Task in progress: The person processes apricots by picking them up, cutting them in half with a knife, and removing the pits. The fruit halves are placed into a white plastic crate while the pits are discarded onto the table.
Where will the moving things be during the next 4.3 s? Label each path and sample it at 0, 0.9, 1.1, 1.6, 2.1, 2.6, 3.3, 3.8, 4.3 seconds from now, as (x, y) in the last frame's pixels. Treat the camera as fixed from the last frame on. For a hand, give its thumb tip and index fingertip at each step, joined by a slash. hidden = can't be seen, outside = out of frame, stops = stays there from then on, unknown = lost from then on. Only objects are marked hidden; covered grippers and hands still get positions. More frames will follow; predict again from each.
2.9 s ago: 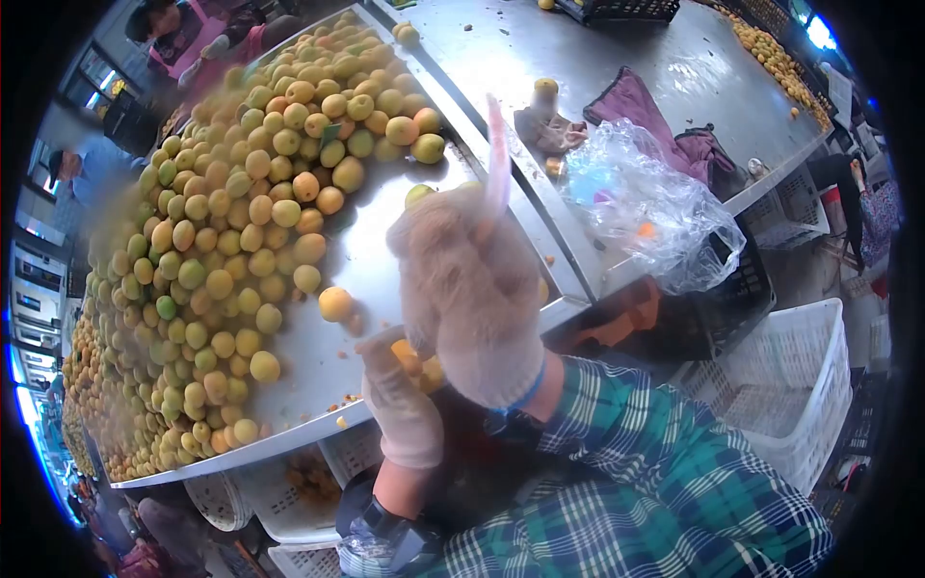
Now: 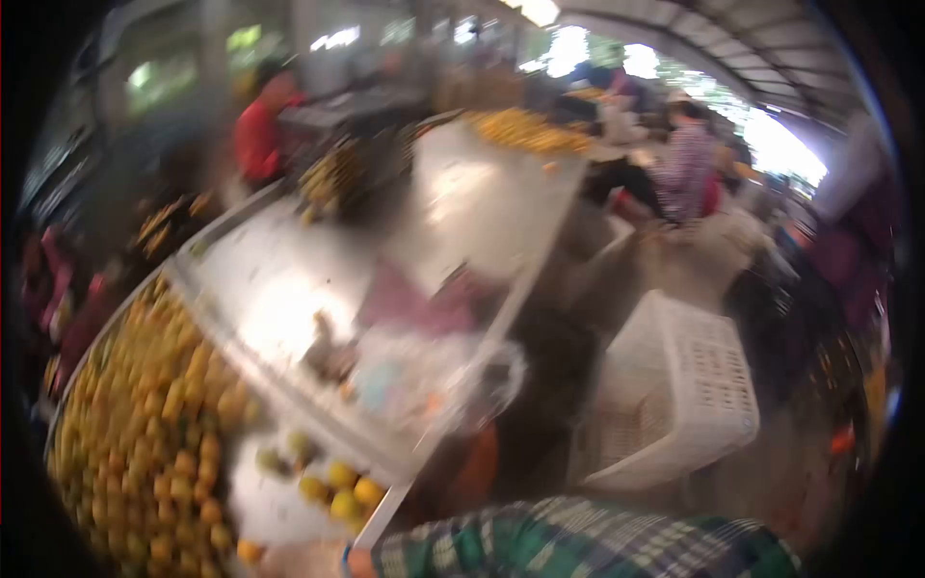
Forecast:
red-handled knife: hidden (276, 568) (268, 543) (233, 490) (249, 495) (234, 504) (254, 561) (254, 576) outside
yellow-orange apricot: (250, 551) (250, 551) (250, 551) (250, 551) (250, 551) (255, 563) outside outside outside
right hand: outside outside/(271, 571) (276, 556)/(274, 541) (249, 514)/(236, 490) (260, 518)/(249, 498) (259, 519)/(238, 498) outside/(246, 538) outside/(249, 555) outside/(260, 566)

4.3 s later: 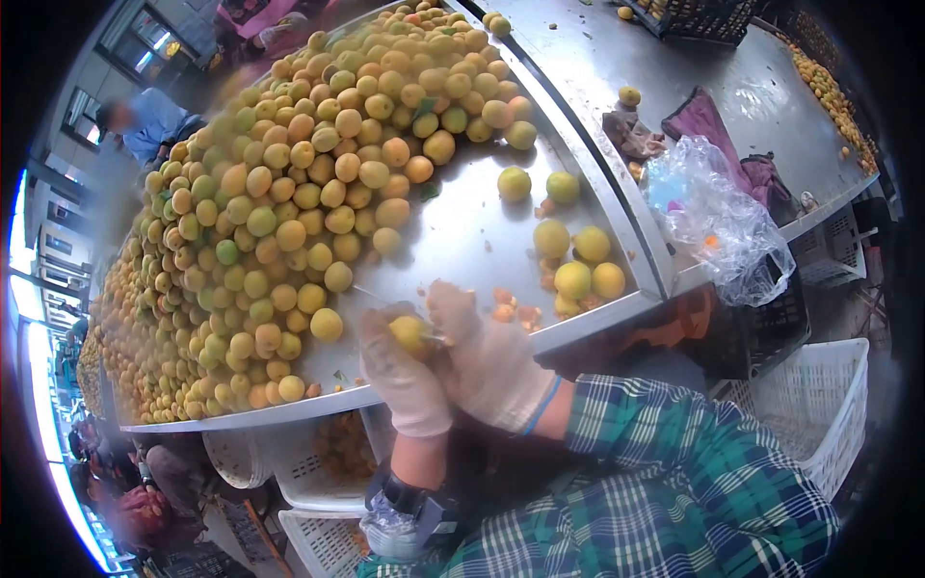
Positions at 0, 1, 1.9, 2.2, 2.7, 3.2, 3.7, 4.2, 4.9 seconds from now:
red-handled knife: (434, 332) (424, 337) (409, 340) (405, 341) (403, 304) (418, 317) (435, 332) (454, 348) (445, 322)
yellow-orange apricot: (409, 337) (381, 324) (373, 332) (348, 339) (381, 328) (394, 335) (417, 345) (431, 356) (411, 336)
left hand: (366, 322)/(404, 315) (326, 316)/(383, 293) (353, 334)/(373, 304) (342, 331)/(355, 300) (412, 316)/(389, 303) (416, 318)/(414, 310) (456, 339)/(430, 325) (469, 354)/(435, 320) (442, 332)/(408, 300)
right hand: (440, 349)/(438, 293) (425, 359)/(439, 287) (419, 366)/(394, 308) (417, 362)/(386, 306) (433, 346)/(410, 296) (440, 345)/(419, 301) (429, 357)/(433, 329) (445, 392)/(432, 359) (444, 355)/(438, 326)

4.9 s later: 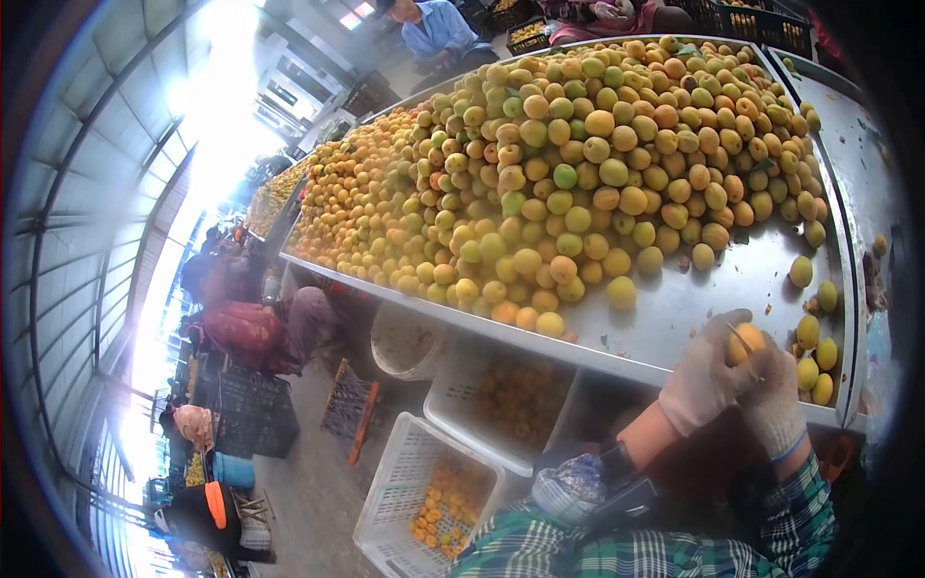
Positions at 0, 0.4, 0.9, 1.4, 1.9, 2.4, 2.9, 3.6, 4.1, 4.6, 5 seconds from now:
red-handled knife: (747, 348) (785, 325) (775, 348) (771, 357) (778, 357) (786, 346) (834, 334) (881, 334) (879, 343) (879, 327) (874, 330)
yellow-orange apricot: (744, 344) (739, 348) (741, 378) (734, 354) (726, 332) (758, 340) (741, 357) (763, 383) (770, 393) (756, 403) (769, 412)
left hand: (763, 354)/(742, 316) (749, 358)/(733, 313) (746, 401)/(763, 339) (739, 404)/(756, 347) (683, 290)/(704, 294) (746, 311)/(765, 333) (745, 316)/(750, 328) (766, 342)/(769, 351) (768, 350)/(778, 378) (768, 403)/(759, 393) (778, 393)/(771, 398)
right hand: (731, 374)/(740, 349) (766, 354)/(759, 333) (750, 374)/(733, 362) (744, 375)/(734, 371) (764, 343)/(746, 328) (769, 331)/(762, 319) (852, 299)/(827, 286) (871, 311)/(861, 305) (851, 334)/(856, 303) (878, 307)/(858, 314) (871, 304)/(857, 313)

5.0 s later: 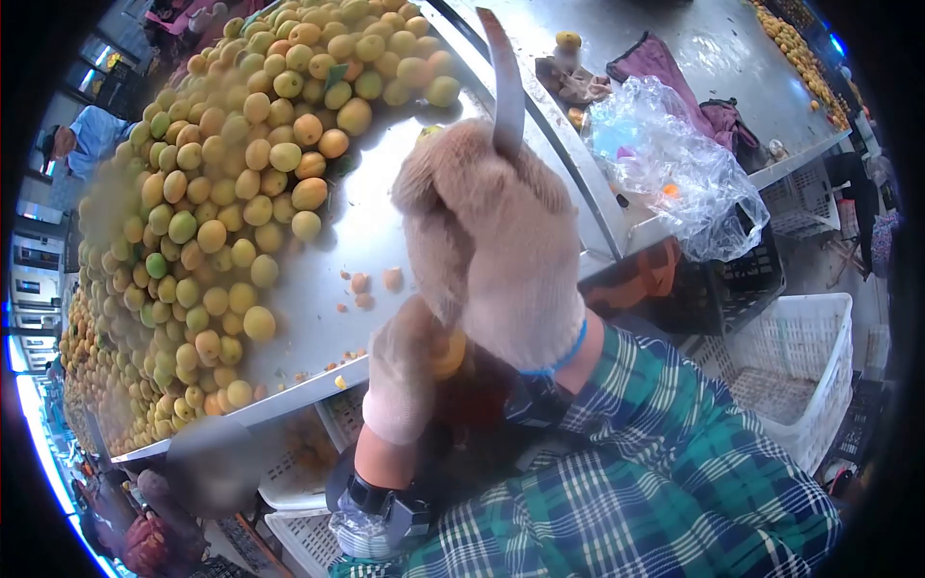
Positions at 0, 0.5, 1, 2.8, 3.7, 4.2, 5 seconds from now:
red-handled knife: (502, 159) (509, 142) (519, 151) hidden (441, 198) (460, 154) (357, 236)
yellow-orange apricot: (448, 351) (438, 365) (422, 341) (370, 347) hidden hidden hidden
left hand: (442, 323)/(439, 334) (411, 315)/(451, 332) (364, 308)/(424, 308) (397, 358)/(397, 345) (269, 325)/(254, 307) (249, 304)/(234, 286) (263, 339)/(234, 320)
right hand: (456, 128)/(424, 172) (488, 112)/(445, 166) (479, 124)/(454, 163) (364, 256)/(373, 278) (412, 208)/(416, 185) (447, 152)/(427, 140) (360, 263)/(346, 224)

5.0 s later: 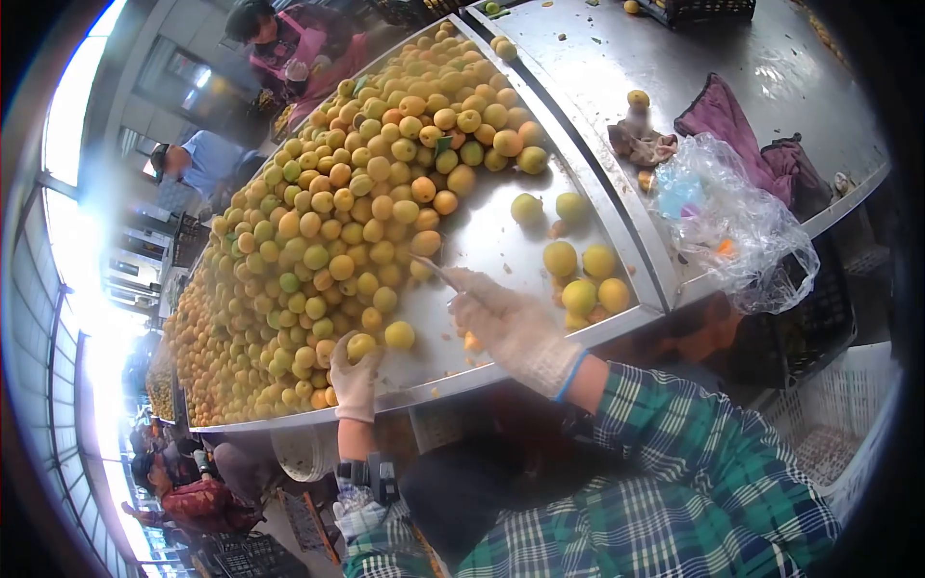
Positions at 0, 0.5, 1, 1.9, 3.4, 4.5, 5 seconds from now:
red-handled knife: (457, 286) (454, 304) (445, 330) (447, 345) (429, 373) (447, 360) (457, 387)
yellow-green apricot: (361, 348) (435, 324) (434, 348) (416, 343) (396, 354) (427, 374) (411, 377)
left hand: (377, 352)/(355, 333) (433, 331)/(426, 292) (410, 334)/(436, 327) (371, 331)/(419, 317) (380, 360)/(413, 337) (444, 383)/(430, 352) (413, 382)/(426, 360)
right hand: (456, 306)/(450, 277) (468, 333)/(463, 284) (459, 361)/(453, 307) (444, 368)/(459, 309) (435, 388)/(434, 326) (461, 404)/(462, 359) (464, 405)/(447, 350)

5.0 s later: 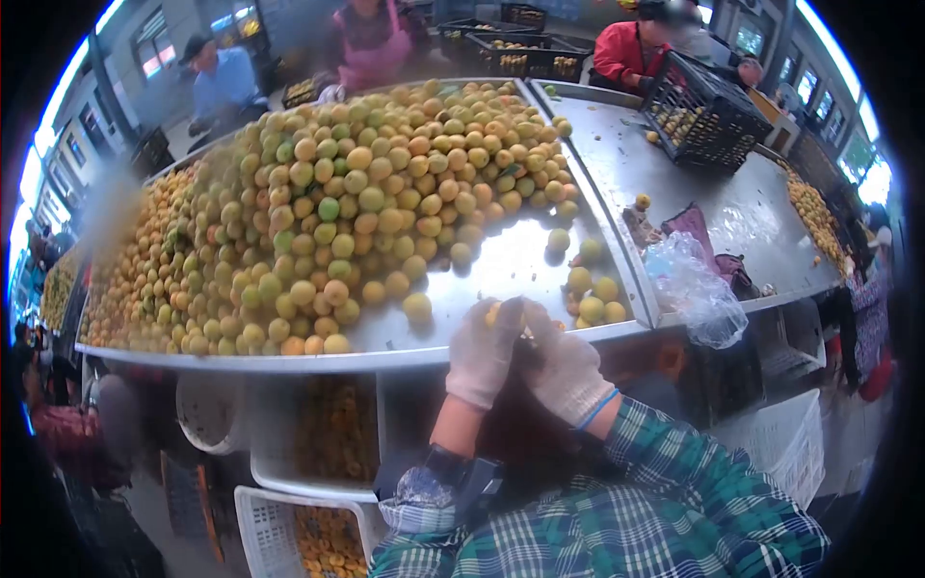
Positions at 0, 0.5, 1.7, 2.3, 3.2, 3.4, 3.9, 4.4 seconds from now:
red-handled knife: (526, 335) hidden (539, 350) (561, 328) (564, 336) (562, 342) (568, 313) (579, 295)
yellow-green apricot: (496, 314) (505, 319) (534, 344) (516, 317) (527, 336) (524, 343) (497, 309) (491, 329)
left hand: (517, 310)/(503, 307) (532, 314)/(513, 309) (559, 349)/(541, 328) (544, 327)/(514, 296) (537, 331)/(526, 318) (514, 318)/(512, 313) (467, 296)/(482, 275) (456, 299)/(497, 286)
right hand: (524, 355)/(531, 300) (526, 351)/(529, 300) (535, 361)/(536, 353) (577, 351)/(572, 326) (542, 318)/(539, 337) (532, 339)/(525, 343) (538, 306)/(538, 295) (566, 297)/(551, 277)

